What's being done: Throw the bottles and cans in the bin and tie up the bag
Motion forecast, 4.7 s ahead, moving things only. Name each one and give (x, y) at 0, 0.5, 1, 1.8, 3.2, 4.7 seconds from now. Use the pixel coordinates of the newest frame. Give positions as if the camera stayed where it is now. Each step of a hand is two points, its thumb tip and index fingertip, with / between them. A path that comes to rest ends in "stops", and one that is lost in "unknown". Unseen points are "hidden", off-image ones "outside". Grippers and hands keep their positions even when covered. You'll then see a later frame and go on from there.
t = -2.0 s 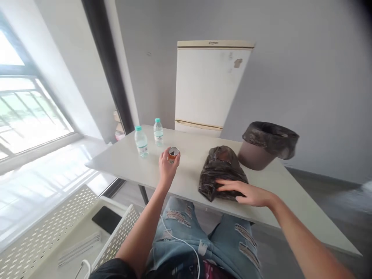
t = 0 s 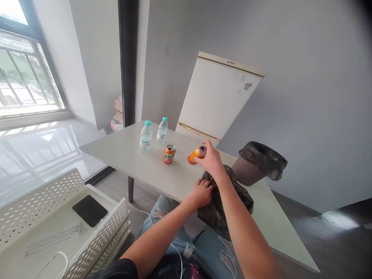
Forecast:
orange soda can: (196, 155) (184, 148) (175, 143) stops
loose black plastic bag: (226, 203) hidden hidden (208, 193) (208, 189) (204, 190)

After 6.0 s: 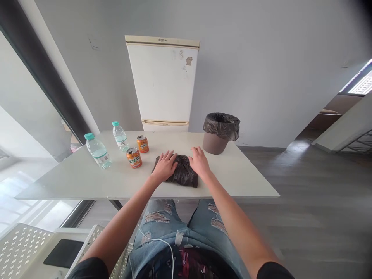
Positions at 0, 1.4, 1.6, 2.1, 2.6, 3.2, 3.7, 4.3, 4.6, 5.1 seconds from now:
loose black plastic bag: (179, 170) (176, 170) (180, 175) (174, 179) (172, 179) (171, 175) (170, 176) (173, 175) (173, 178) (171, 174)
left hand: (175, 163)/(177, 155) (199, 197)/(195, 183) (185, 202)/(187, 198) (154, 193)/(155, 195) (154, 172)/(152, 168) (173, 179)/(168, 168) (173, 179)/(168, 168) (171, 184)/(170, 176) (160, 198)/(166, 191) (155, 174)/(156, 172)
right hand: (187, 159)/(186, 154) (207, 170)/(205, 172) (215, 186)/(212, 186) (188, 191)/(179, 186) (177, 168)/(179, 162) (174, 175)/(171, 167) (175, 176)/(172, 168) (182, 173)/(179, 168) (182, 199)/(180, 180) (183, 169)/(182, 169)

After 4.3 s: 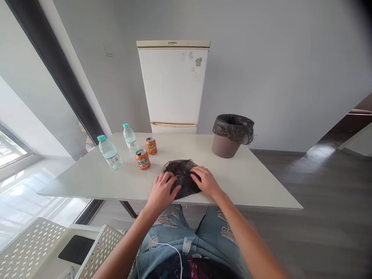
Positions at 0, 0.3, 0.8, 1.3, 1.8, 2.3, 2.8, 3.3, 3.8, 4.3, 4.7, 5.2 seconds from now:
loose black plastic bag: (181, 177) (182, 180) (179, 176) (181, 174) (181, 173) (180, 175) (178, 174) (177, 191) (173, 178) (168, 176) (212, 176) (255, 183)
left hand: (180, 187)/(179, 178) (169, 201)/(174, 194) (163, 175)/(164, 174) (170, 179)/(171, 181) (181, 176)/(184, 168) (180, 182)/(178, 170) (168, 178)/(165, 167) (167, 206)/(182, 195) (169, 174)/(166, 169) (157, 174)/(159, 172) (160, 174)/(160, 172) (163, 174)/(163, 174)
right hand: (191, 176)/(187, 170) (191, 203)/(189, 183) (192, 172)/(191, 171) (194, 179)/(191, 176) (191, 170)/(186, 167) (189, 175)/(188, 168) (190, 176)/(188, 168) (192, 207)/(187, 194) (177, 177)/(178, 171) (162, 179)/(161, 171) (206, 176)/(203, 169) (247, 180)/(242, 171)

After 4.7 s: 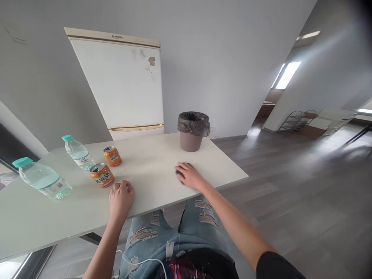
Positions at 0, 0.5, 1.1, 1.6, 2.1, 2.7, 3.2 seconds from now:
clear water bottle with teal cap: (43, 179) (43, 179) (43, 179) (43, 179) (43, 179) (43, 179) (39, 186)
loose black plastic bag: (182, 174) (216, 168) stops
small mauve waste bin: (192, 135) (192, 135) (192, 135) (184, 139) (151, 155) stops
black bin liner: (194, 124) (194, 124) (194, 124) (186, 126) (148, 139) stops
left hand: (128, 187)/(129, 185) (132, 186)/(133, 186) (132, 187)/(133, 186) (132, 188)/(133, 186) (132, 189)/(133, 186) (126, 186)/(130, 187) (33, 168)/(10, 175)
right hand: (178, 174)/(174, 168) (211, 167)/(206, 161) (196, 137)/(194, 128) (181, 130)/(177, 128) (149, 149)/(138, 142) (171, 168)/(171, 172) (170, 168)/(171, 172)

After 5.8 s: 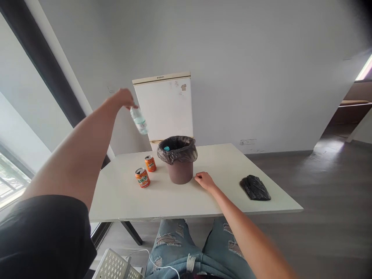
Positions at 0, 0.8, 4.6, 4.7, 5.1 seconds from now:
right hand: (197, 179)/(201, 180) (199, 182)/(205, 182) (195, 185)/(202, 188) stops

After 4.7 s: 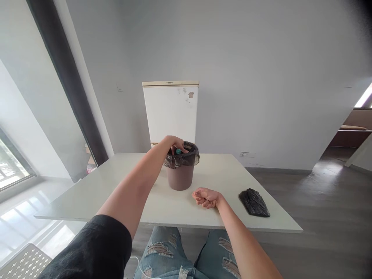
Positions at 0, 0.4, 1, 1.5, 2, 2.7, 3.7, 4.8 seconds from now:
orange soda can: (141, 180) (141, 180) (143, 168) (184, 146) hidden hidden hidden hidden
orange soda can: (150, 166) (150, 166) (150, 166) (150, 166) (150, 166) (149, 128) (178, 152) hidden
black bin liner: (182, 157) (182, 157) (182, 157) (182, 157) (182, 157) (182, 157) (182, 157) (180, 146)
right hand: (194, 194)/(201, 198) (194, 195)/(201, 199) (193, 195)/(201, 198) (193, 195)/(201, 199) (193, 195)/(201, 198) (193, 194)/(201, 197) (193, 194)/(200, 196) (210, 131)/(218, 134)

